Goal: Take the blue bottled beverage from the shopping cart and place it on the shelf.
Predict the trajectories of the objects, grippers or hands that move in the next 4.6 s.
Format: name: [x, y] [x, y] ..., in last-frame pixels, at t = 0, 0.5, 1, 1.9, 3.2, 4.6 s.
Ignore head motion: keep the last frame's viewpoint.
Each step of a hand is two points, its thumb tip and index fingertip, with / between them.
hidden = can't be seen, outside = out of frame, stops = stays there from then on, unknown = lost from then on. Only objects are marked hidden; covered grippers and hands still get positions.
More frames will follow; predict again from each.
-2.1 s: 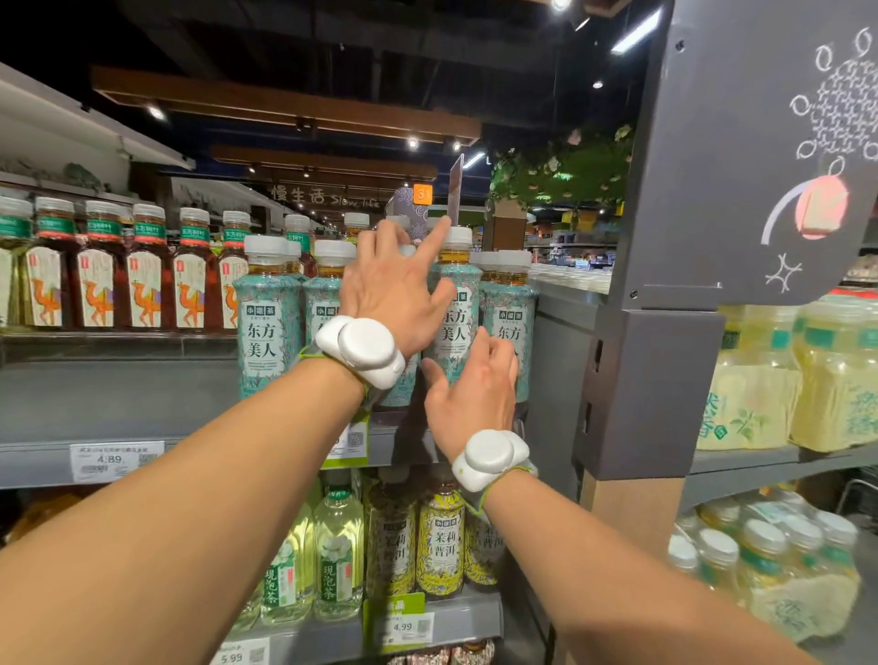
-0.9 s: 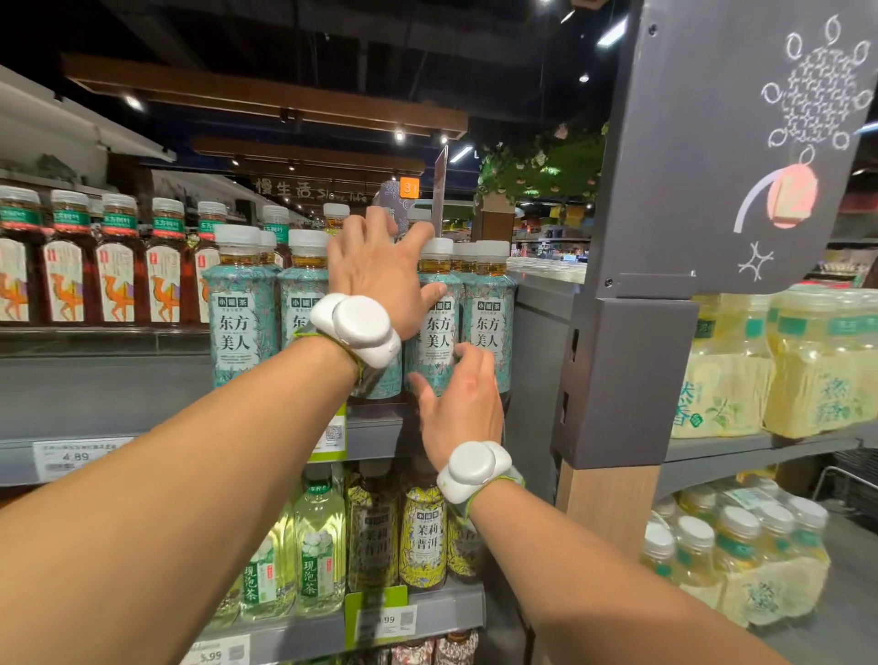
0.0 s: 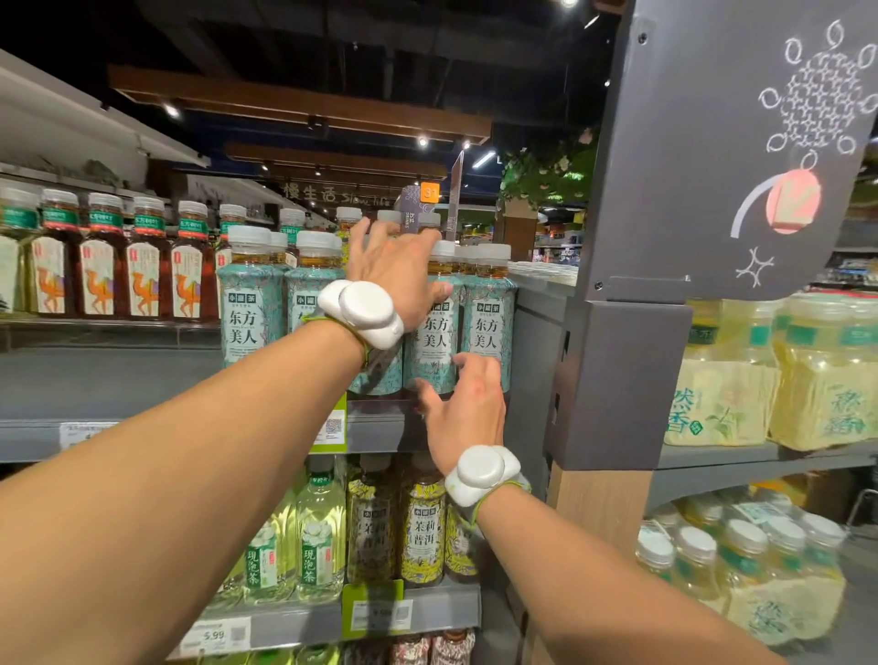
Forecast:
left hand: [457, 280]/[436, 240] [417, 302]/[415, 255] [214, 377]/[212, 368] unknown
right hand: [420, 378]/[451, 362] [400, 362]/[423, 366] [233, 414]/[253, 411] unknown

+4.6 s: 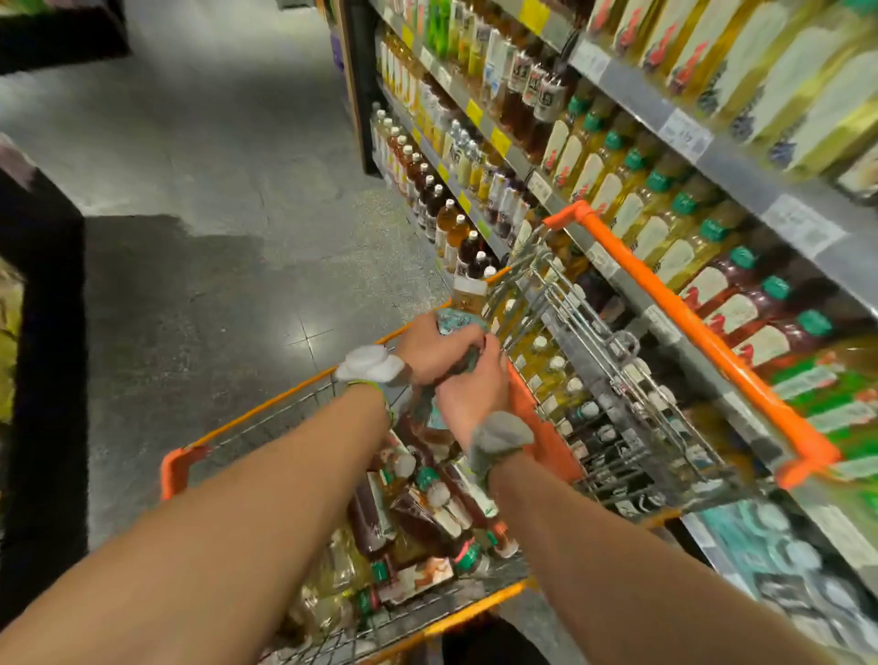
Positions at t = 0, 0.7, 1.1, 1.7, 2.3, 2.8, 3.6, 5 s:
blue-label tea bottle with white cap: [456, 350] [465, 380] outside hidden hidden hidden hidden hidden
left hand: [485, 338]/[473, 343] [478, 373]/[481, 370] outside unknown
right hand: [451, 377]/[470, 340] [458, 381]/[467, 371] [836, 375]/[872, 330] unknown

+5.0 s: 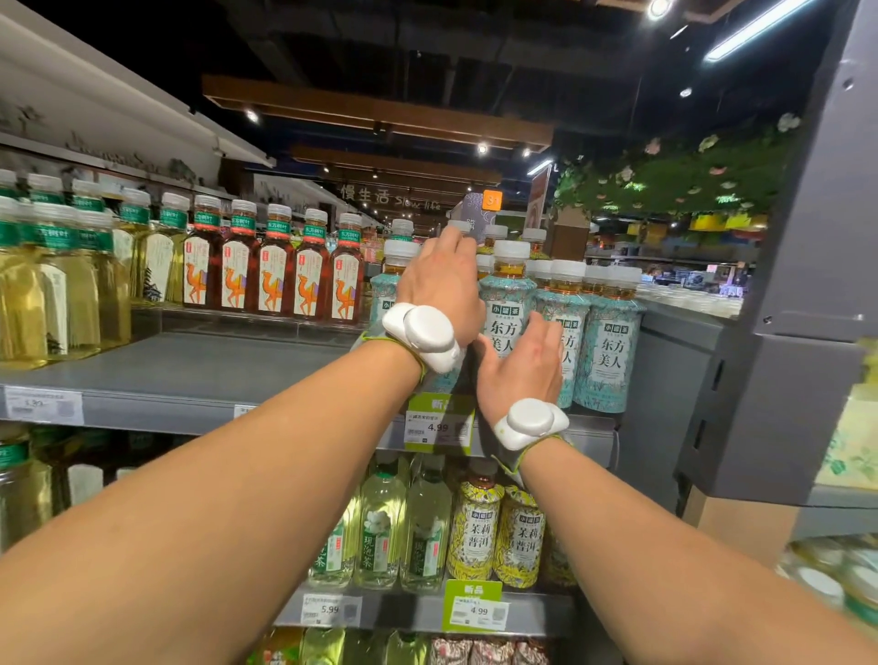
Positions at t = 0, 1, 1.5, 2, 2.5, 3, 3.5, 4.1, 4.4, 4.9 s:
blue-label tea bottle with white cap: [503, 322] [512, 329] [512, 329] [512, 330] [512, 329] [515, 330] [541, 333] hidden hidden hidden
left hand: [464, 289]/[470, 244] [505, 282]/[506, 242] [508, 283]/[503, 246] [503, 284]/[497, 244] [504, 285]/[497, 245] [505, 295]/[505, 240] [406, 315]/[398, 306] outside unknown
right hand: [482, 334]/[527, 320] [490, 354]/[529, 332] [481, 365]/[527, 339] [482, 364]/[530, 337] [482, 366]/[529, 336] [493, 360]/[526, 337] [426, 355]/[429, 343] outside unknown

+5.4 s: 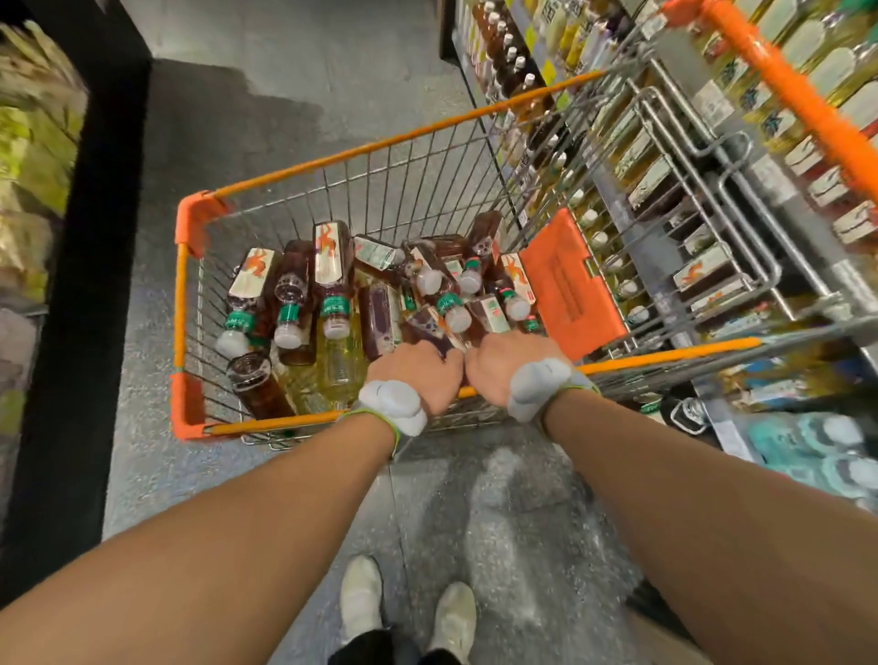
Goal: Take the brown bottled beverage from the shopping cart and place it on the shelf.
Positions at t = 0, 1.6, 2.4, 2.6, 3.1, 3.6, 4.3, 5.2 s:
wire shopping cart with orange trim: [460, 274] [448, 406] [456, 383] [451, 352] [448, 306] [475, 260] [436, 236] [499, 215]
left hand: [453, 345]/[426, 380] [362, 467]/[331, 474] [373, 417]/[337, 419] [370, 382]/[338, 381] [379, 327]/[348, 320] [404, 259]/[377, 255] [376, 236]/[352, 229] [446, 207]/[416, 199]
right hand: [486, 366]/[492, 373] [374, 504]/[383, 498] [371, 465]/[374, 466] [365, 422]/[372, 422] unknown

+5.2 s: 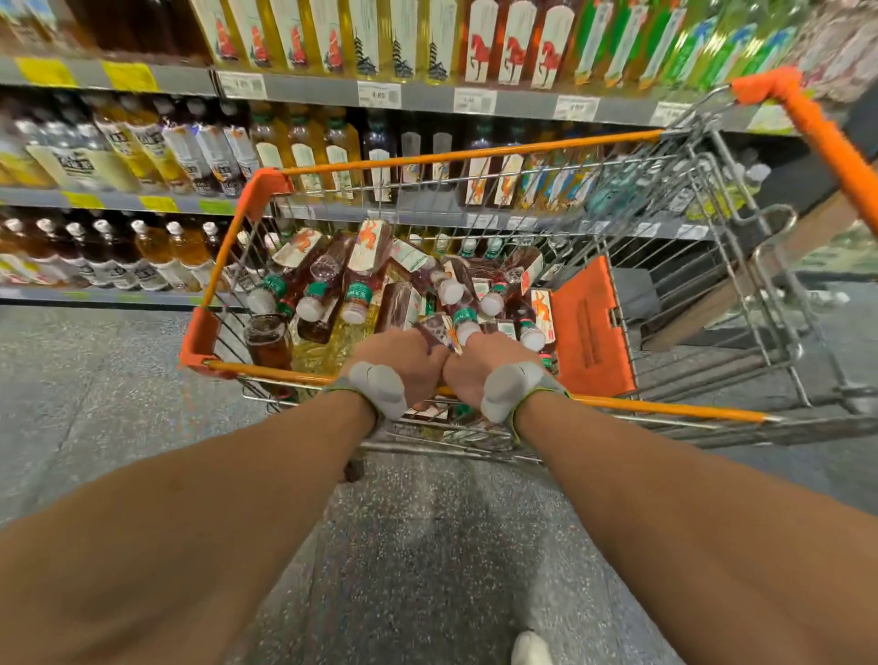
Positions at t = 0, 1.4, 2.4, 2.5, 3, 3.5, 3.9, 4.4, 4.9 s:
wire shopping cart with orange trim: [487, 288] [445, 196] [459, 172] stops
brown tea bottle with camel label: [513, 276] [513, 276] [513, 276] [513, 276] [441, 241] [438, 203] [435, 177] [450, 206] [439, 229]
left hand: [443, 339]/[407, 372] [417, 287]/[405, 296] [411, 215]/[420, 192] [408, 213]/[422, 193] [411, 208]/[422, 183] [442, 160]/[430, 143] [443, 96]/[447, 109] [461, 121]/[456, 137] [447, 155]/[439, 173]
right hand: [453, 357]/[468, 369] [423, 293]/[434, 311] [444, 230]/[463, 228] [440, 239]/[455, 234] [425, 200]/[443, 202] [449, 69]/[465, 112] [482, 96]/[458, 137] [433, 246]/[441, 251] [417, 262]/[437, 247]

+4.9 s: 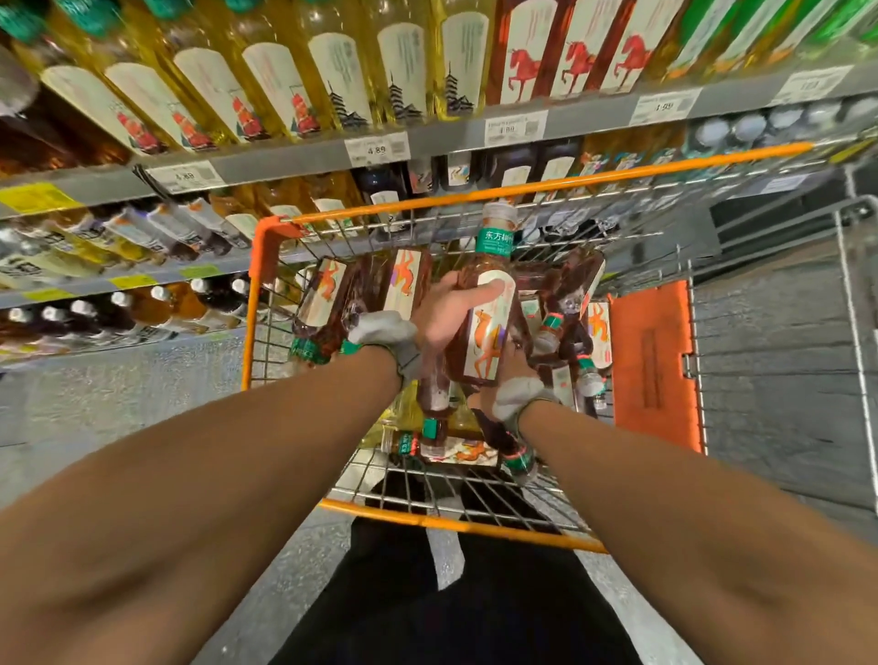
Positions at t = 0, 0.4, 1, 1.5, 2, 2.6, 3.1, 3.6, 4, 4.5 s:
brown tea bottle with camel label: [484, 304] [467, 303] [443, 220] [433, 251] [458, 170] outside outside hidden hidden hidden
brown tea bottle with camel label and red neck stripe: [497, 428] [490, 419] [510, 325] [489, 354] [532, 235] [629, 31] outside hidden hidden hidden
left hand: [506, 286]/[490, 285] [492, 279]/[475, 276] [469, 202]/[459, 202] [455, 231]/[440, 220] [494, 149]/[485, 149] outside outside unknown
right hand: [476, 384]/[490, 343] [472, 384]/[485, 358] [501, 337]/[541, 304] [483, 377]/[496, 385] [535, 293]/[527, 294] [646, 144]/[619, 84] outside unknown

